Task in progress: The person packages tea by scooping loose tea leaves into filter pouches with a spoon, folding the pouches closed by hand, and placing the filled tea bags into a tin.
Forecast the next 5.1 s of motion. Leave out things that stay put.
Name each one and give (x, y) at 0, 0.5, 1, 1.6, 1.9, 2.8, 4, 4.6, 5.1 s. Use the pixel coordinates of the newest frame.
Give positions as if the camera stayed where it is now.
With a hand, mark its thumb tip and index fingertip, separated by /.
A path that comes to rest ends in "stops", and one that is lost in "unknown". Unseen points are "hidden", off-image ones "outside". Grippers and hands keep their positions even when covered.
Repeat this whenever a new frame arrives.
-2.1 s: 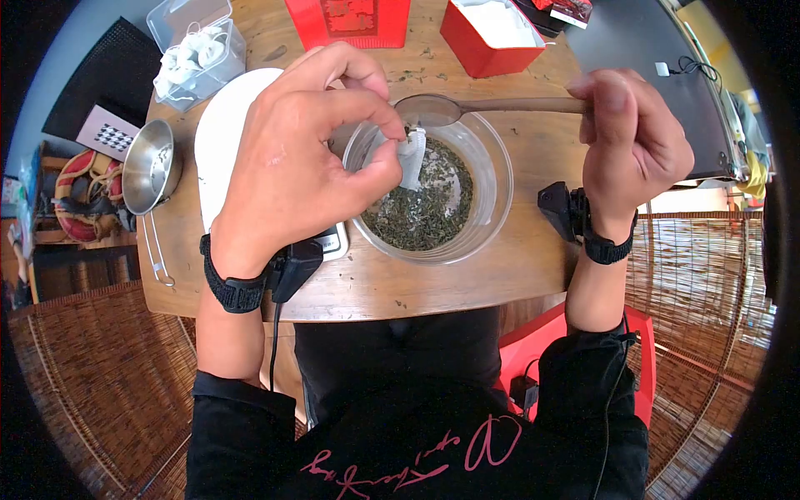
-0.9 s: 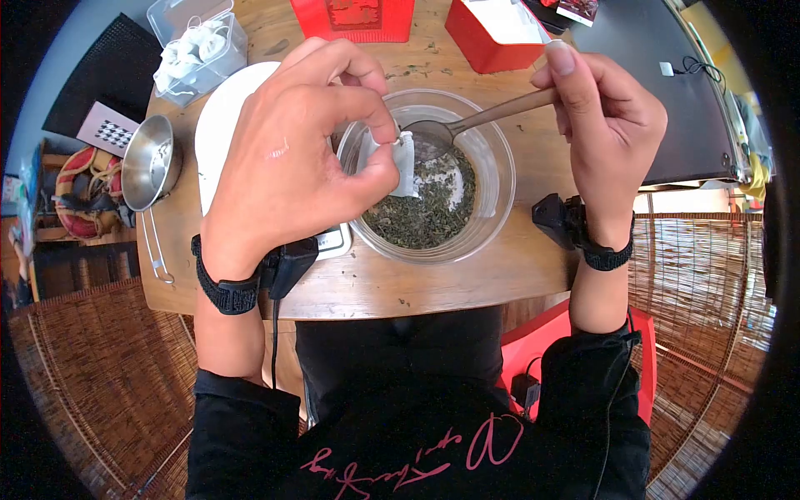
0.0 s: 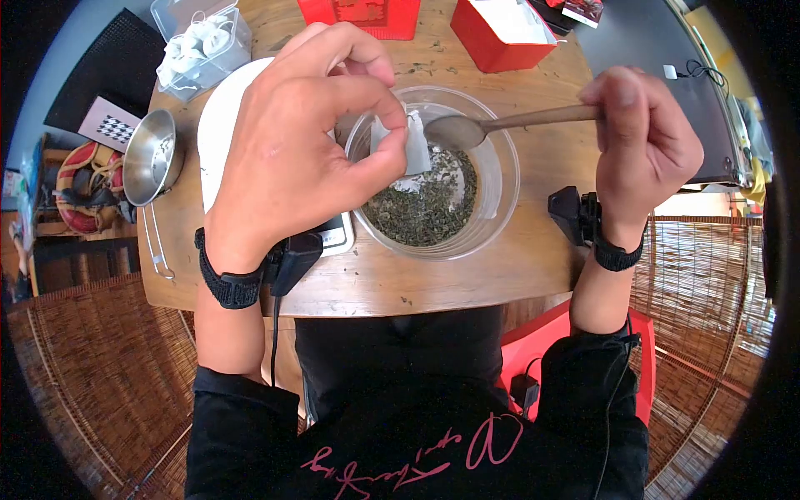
white tea filter pouch: (411, 145) (412, 154) (412, 136) (405, 158) (412, 170) (406, 122) (406, 106) (403, 107) (401, 112)
long-handled spoon: (531, 119) (484, 180) (492, 166) (511, 133) (526, 81) (445, 151) (459, 135) (472, 174) (492, 169)
left hand: (381, 137)/(383, 119) (384, 124)/(393, 108) (380, 122)/(387, 109) (380, 148)/(386, 126) (383, 171)/(390, 148) (394, 82)/(393, 71) (387, 71)/(383, 59) (394, 74)/(389, 62) (392, 94)/(391, 80)
right hand: (620, 70)/(592, 66) (497, 130)/(494, 120) (502, 113)/(496, 110) (552, 52)/(540, 86) (617, 39)/(588, 52) (471, 173)/(477, 149) (492, 159)/(506, 131) (505, 200)/(519, 162) (527, 148)/(535, 139)

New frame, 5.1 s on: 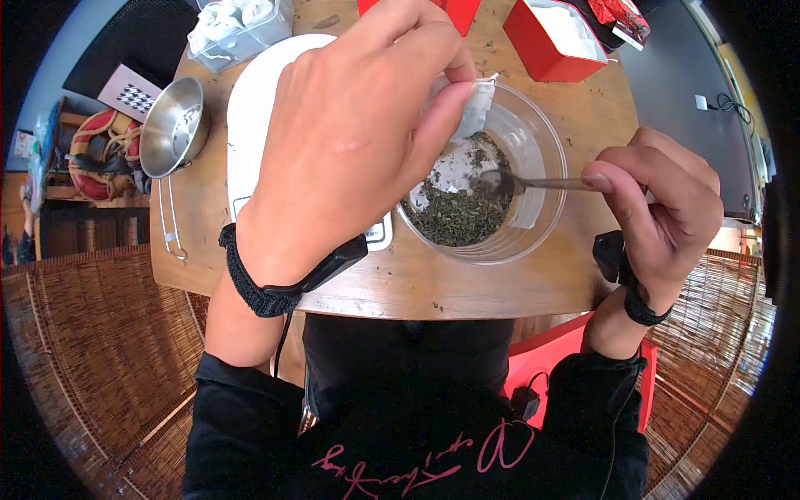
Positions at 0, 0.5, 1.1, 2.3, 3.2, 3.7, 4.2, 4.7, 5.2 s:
white tea filter pouch: (474, 110) (474, 114) (459, 163) (479, 118) (479, 110) (479, 123) (491, 135) (474, 160) (475, 149)
long-handled spoon: (554, 184) (514, 195) (590, 140) (543, 142) (544, 155) (521, 199) (535, 176) (592, 101) (608, 136)
left hand: (465, 89)/(468, 74) (463, 93)/(464, 73) (467, 146)/(479, 123) (476, 73)/(468, 64) (467, 83)/(473, 71) (459, 90)/(466, 76) (491, 122)/(493, 102) (455, 147)/(470, 129) (449, 135)/(456, 118)
right hand: (591, 168)/(599, 161) (539, 151)/(536, 164) (656, 75)/(632, 102) (571, 156)/(586, 137) (575, 145)/(585, 136) (542, 154)/(543, 165) (581, 87)/(565, 126) (685, 81)/(656, 87) (732, 179)/(693, 142)

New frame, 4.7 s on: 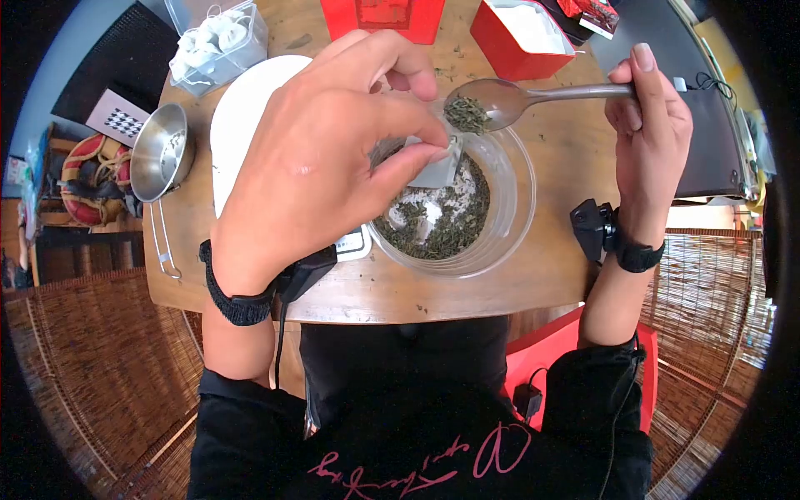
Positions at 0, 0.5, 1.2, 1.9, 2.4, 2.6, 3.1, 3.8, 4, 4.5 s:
white tea filter pouch: (432, 164) (433, 153) (431, 144) (436, 149) (436, 154) (435, 157) (436, 155) (425, 173) (437, 151) (434, 148)
long-handled spoon: (554, 94) (564, 126) (502, 199) (496, 174) (563, 97) (555, 105) (563, 128) (474, 195) (488, 201) (479, 209)
left hand: (414, 153)/(426, 135) (408, 143)/(411, 126) (401, 120)/(402, 110) (408, 124)/(411, 111) (401, 144)/(420, 128) (401, 145)/(423, 129) (401, 140)/(412, 125) (395, 134)/(396, 119) (408, 133)/(409, 118) (415, 130)/(417, 115)
right hand: (647, 60)/(618, 71) (699, 149)/(655, 118) (509, 149)/(513, 155) (526, 71)/(517, 122) (659, 58)/(626, 75) (666, 74)/(631, 73) (691, 162)/(652, 124) (493, 150)/(498, 160) (513, 151)/(520, 156) (490, 178)/(504, 170)

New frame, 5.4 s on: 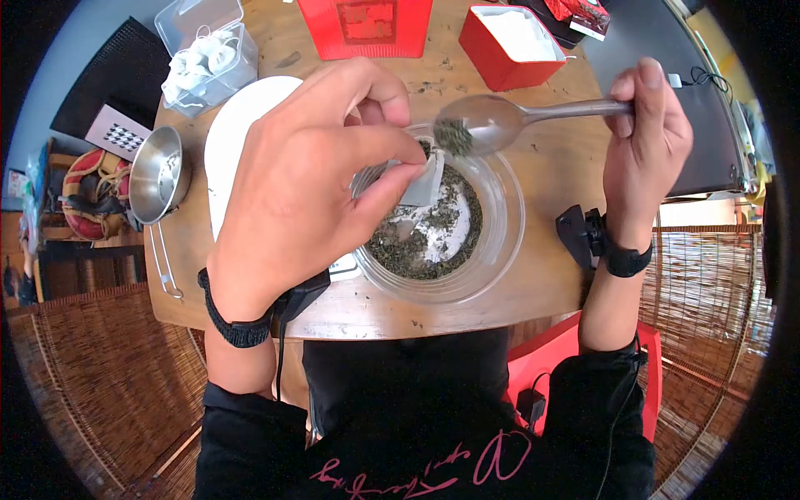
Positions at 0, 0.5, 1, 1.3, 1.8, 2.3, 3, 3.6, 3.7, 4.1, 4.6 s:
white tea filter pouch: (422, 179) (426, 181) (450, 169) (455, 188) (442, 173) (452, 179) (456, 173) (453, 177) (453, 170) (428, 181) (425, 187)
long-handled spoon: (546, 112) (518, 152) (521, 199) (503, 216) (500, 226) (497, 218) (499, 213) (498, 217) (497, 215) (491, 229) (545, 174)
left hand: (391, 176)/(403, 155) (394, 176)/(405, 160) (420, 157)/(418, 138) (434, 178)/(437, 157) (413, 155)/(419, 134) (425, 175)/(436, 158) (408, 185)/(413, 149) (402, 178)/(403, 159) (399, 174)/(399, 157) (389, 183)/(396, 164) (384, 187)/(396, 168)
right hand: (641, 65)/(605, 80) (629, 194)/(616, 154) (530, 156)/(562, 147) (485, 171)/(488, 145) (485, 182)/(486, 166) (484, 177)/(480, 142) (492, 166)/(487, 149) (487, 168)/(482, 150) (495, 157)/(492, 139) (478, 244)/(499, 218) (657, 201)/(590, 175)

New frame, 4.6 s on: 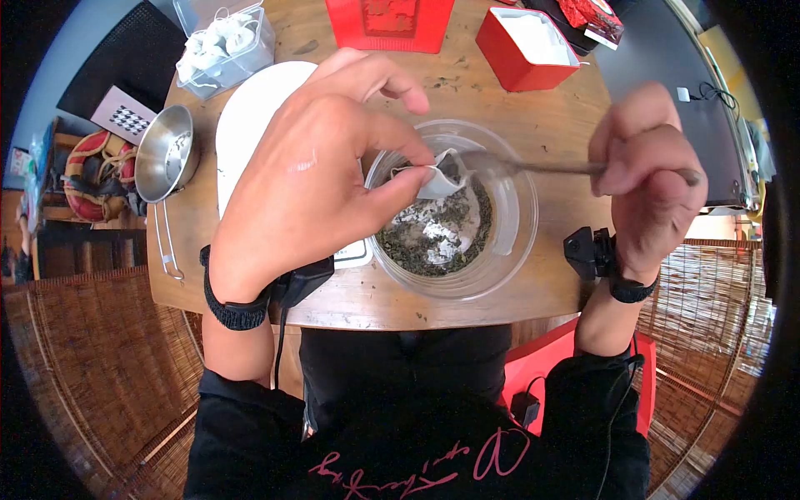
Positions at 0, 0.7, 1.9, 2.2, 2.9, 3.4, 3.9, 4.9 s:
white tea filter pouch: (441, 176) (440, 181) (449, 139) (447, 131) stops
long-handled spoon: (562, 167) (549, 183) (513, 194) (486, 161) (467, 214) (441, 209) (444, 195) (487, 214)
left hand: (401, 174)/(415, 156) (401, 173)/(416, 158) (413, 127)/(410, 119) (420, 107)/(411, 100) (420, 101)/(410, 86) stops
right hand: (666, 195)/(603, 173) (642, 224)/(586, 187) (514, 218)/(534, 185) (502, 184)/(517, 158) (501, 258)/(493, 216) (477, 263)/(465, 231) (482, 248)/(475, 211) (502, 254)/(532, 224)

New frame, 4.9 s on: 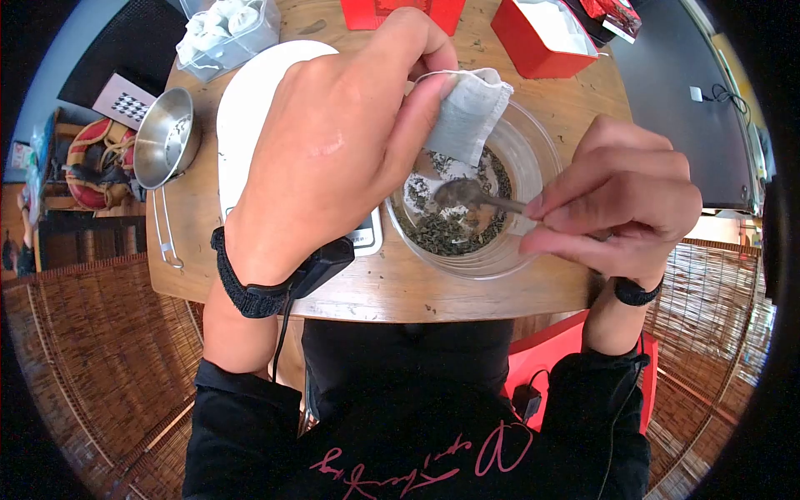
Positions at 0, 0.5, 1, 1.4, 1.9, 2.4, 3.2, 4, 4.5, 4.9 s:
long-handled spoon: (508, 205) (495, 179) (536, 184) (501, 157) (505, 150) (508, 178) (480, 195) hidden hidden hidden
right hand: (521, 249)/(556, 218) (516, 239)/(551, 214) (538, 220)/(578, 192) (517, 200)/(550, 174) (525, 177)/(545, 152) (525, 189)/(559, 177) (491, 217)/(542, 208) (476, 170)/(528, 159) (477, 211)/(525, 191) (453, 194)/(514, 173)

